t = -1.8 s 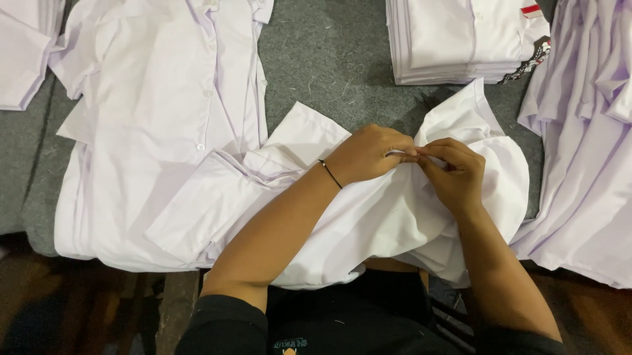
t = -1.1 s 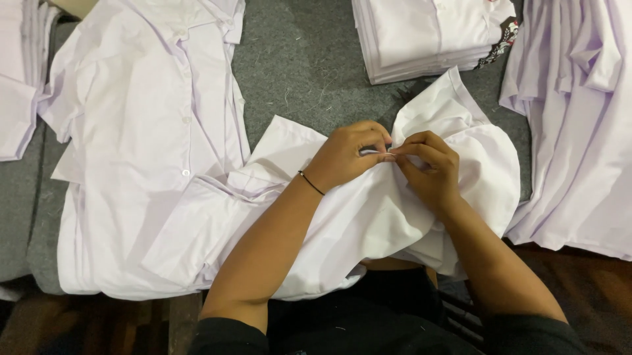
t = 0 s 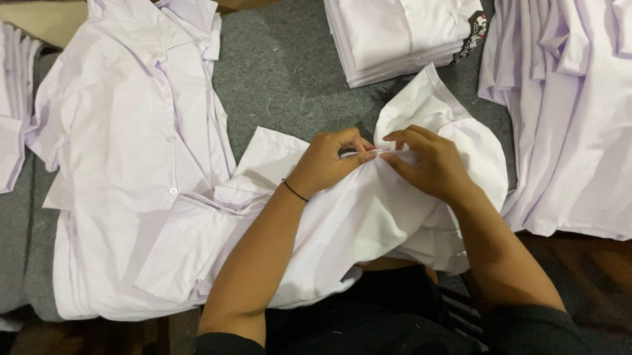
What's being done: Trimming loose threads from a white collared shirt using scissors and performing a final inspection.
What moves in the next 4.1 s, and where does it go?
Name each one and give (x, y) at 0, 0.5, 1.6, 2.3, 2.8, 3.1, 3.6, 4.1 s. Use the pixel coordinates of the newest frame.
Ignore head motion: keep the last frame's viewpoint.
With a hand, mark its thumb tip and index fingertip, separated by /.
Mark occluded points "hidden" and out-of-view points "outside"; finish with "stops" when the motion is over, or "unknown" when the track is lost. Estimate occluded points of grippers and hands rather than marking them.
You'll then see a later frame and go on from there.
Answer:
white collared shirt: (336, 219) (346, 210) (353, 211) (354, 209) (351, 209) (351, 209) (347, 209) (344, 217)
left hand: (377, 156)/(365, 154) (394, 128)/(372, 116) (457, 107)/(461, 108) (460, 121)/(466, 119) (456, 122)/(457, 117) (451, 120)/(454, 116) (440, 117)/(443, 113) (416, 139)/(417, 143)
right hand: (387, 155)/(389, 143) (446, 167)/(447, 159) (484, 148)/(492, 144) (464, 131)/(471, 125) (459, 130)/(467, 125) (456, 129)/(464, 125) (446, 136)/(451, 130) (447, 129)/(446, 111)

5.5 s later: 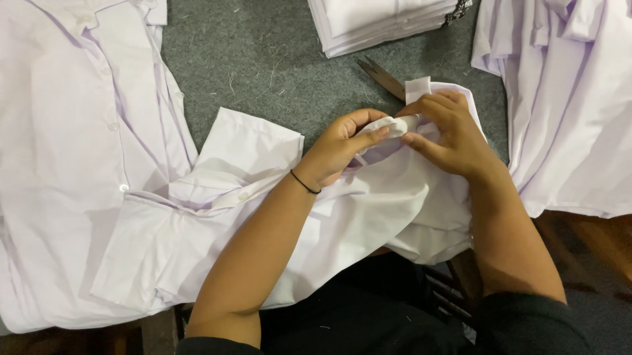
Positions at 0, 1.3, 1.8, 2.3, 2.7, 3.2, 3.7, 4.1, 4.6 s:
red-handled scissors: (395, 89) (413, 103) (410, 96) (580, 51) (445, 188) (449, 185) (451, 186) (449, 185) (444, 185)
left hand: (390, 132)/(394, 125) (396, 135)/(400, 134) (405, 158)/(406, 154) (399, 140)/(401, 139) (386, 118)/(391, 118) (386, 117)/(391, 115) (389, 117)/(391, 117) (390, 118)/(392, 118) (390, 118)/(390, 126)
right hand: (401, 126)/(402, 115) (421, 127)/(444, 113) (429, 126)/(436, 95) (620, 21)/(541, 44) (467, 210)/(411, 190) (470, 200)/(419, 198) (479, 199)/(420, 205) (478, 198)/(439, 216) (468, 200)/(429, 206)

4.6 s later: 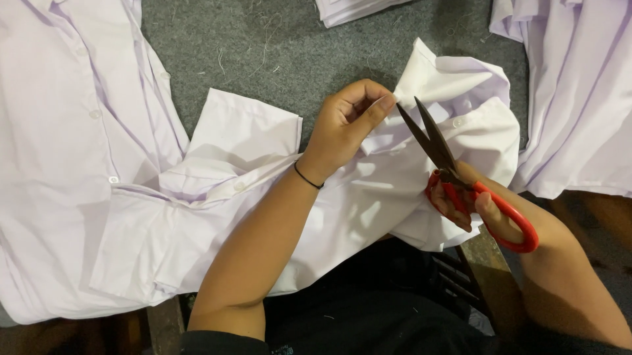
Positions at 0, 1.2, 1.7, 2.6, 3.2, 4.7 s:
red-handled scissors: (452, 177) (443, 175) (442, 178) (437, 175) (439, 173) (473, 155)
left hand: (392, 100)/(392, 110) (382, 96)/(391, 96) (383, 98)/(388, 100) (379, 96)/(389, 101) (385, 105)/(391, 104) (390, 109)/(393, 99)
right hand: (480, 196)/(434, 198) (462, 200)/(447, 201) (463, 201)/(449, 207) (455, 198)/(421, 189) (490, 189)/(433, 203) (453, 195)/(482, 152)

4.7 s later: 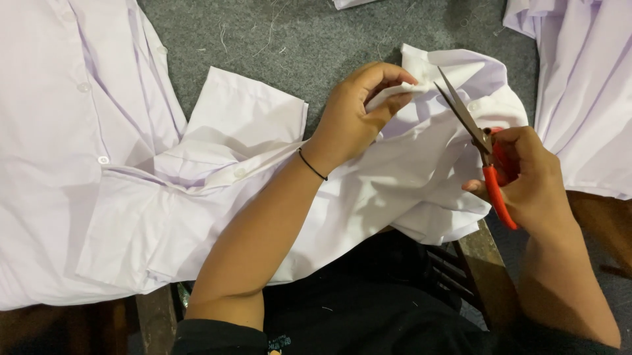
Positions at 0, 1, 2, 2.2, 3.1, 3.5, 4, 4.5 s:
left hand: (410, 95)/(414, 84) (405, 107)/(410, 99) (406, 104)/(409, 100) (412, 106)/(408, 101) (413, 112)/(408, 104) stops
right hand: (464, 188)/(495, 146) (447, 190)/(498, 153) (456, 190)/(502, 158) (455, 189)/(501, 155) (452, 179)/(511, 139) (451, 179)/(503, 144) (448, 180)/(504, 148) (453, 177)/(501, 145)

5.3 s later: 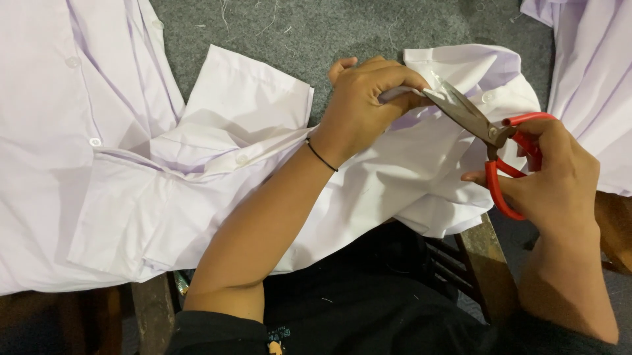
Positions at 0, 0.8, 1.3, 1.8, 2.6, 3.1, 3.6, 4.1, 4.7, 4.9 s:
white collared shirt: (317, 175) (317, 174) (316, 174) (317, 175) (316, 174) (315, 181) (317, 182) (318, 185) (324, 190) (333, 193)
red-handled scissors: (497, 138) (495, 146) (497, 143) (497, 148) (522, 127) (520, 45) (450, 8) (441, 10) (447, 11) (447, 11)
left hand: (422, 100)/(423, 94) (415, 102)/(422, 96) (422, 101)/(421, 94) (425, 103)/(423, 97) (431, 96)/(425, 90) (426, 87)/(426, 95) (419, 78)/(410, 90) (403, 64)/(396, 91) (428, 81)/(437, 58) (444, 72)/(458, 55)
right hand: (461, 177)/(519, 130) (464, 185)/(517, 142) (458, 177)/(520, 137) (467, 184)/(514, 146) (483, 164)/(543, 136) (494, 79)/(557, 38) (459, 31)/outside (462, 26)/outside (494, 122)/(491, 93) (511, 120)/(518, 104)

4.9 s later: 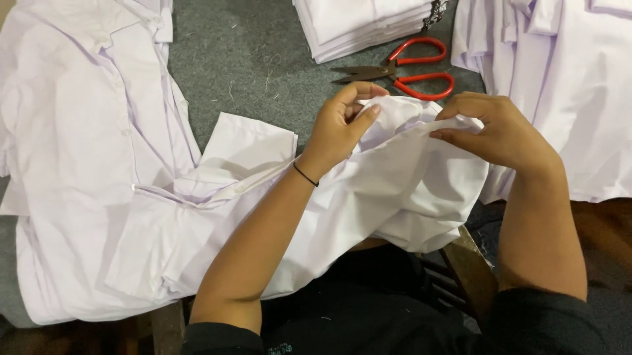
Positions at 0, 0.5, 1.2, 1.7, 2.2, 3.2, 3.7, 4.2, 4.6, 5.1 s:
white collared shirt: (312, 205) (323, 207) (332, 209) (328, 210) (325, 209) (289, 215) (286, 214) (287, 217) (289, 215) (304, 212)
left hand: (376, 109)/(383, 97) (415, 113)/(425, 101) (440, 121)/(445, 115) (434, 126)/(441, 116) (442, 145)/(447, 122) (399, 134)/(411, 111) (387, 141)/(382, 150) (381, 152)/(397, 145) (384, 147)/(388, 143) (360, 148)/(356, 140)
right hand: (436, 137)/(438, 125) (451, 142)/(453, 125) (443, 142)/(450, 133) (442, 137)/(443, 132) (432, 134)/(451, 114) (413, 136)/(413, 140) (411, 140)/(415, 149) (408, 141)/(406, 149) (409, 138)/(413, 135) (440, 90)/(448, 92)

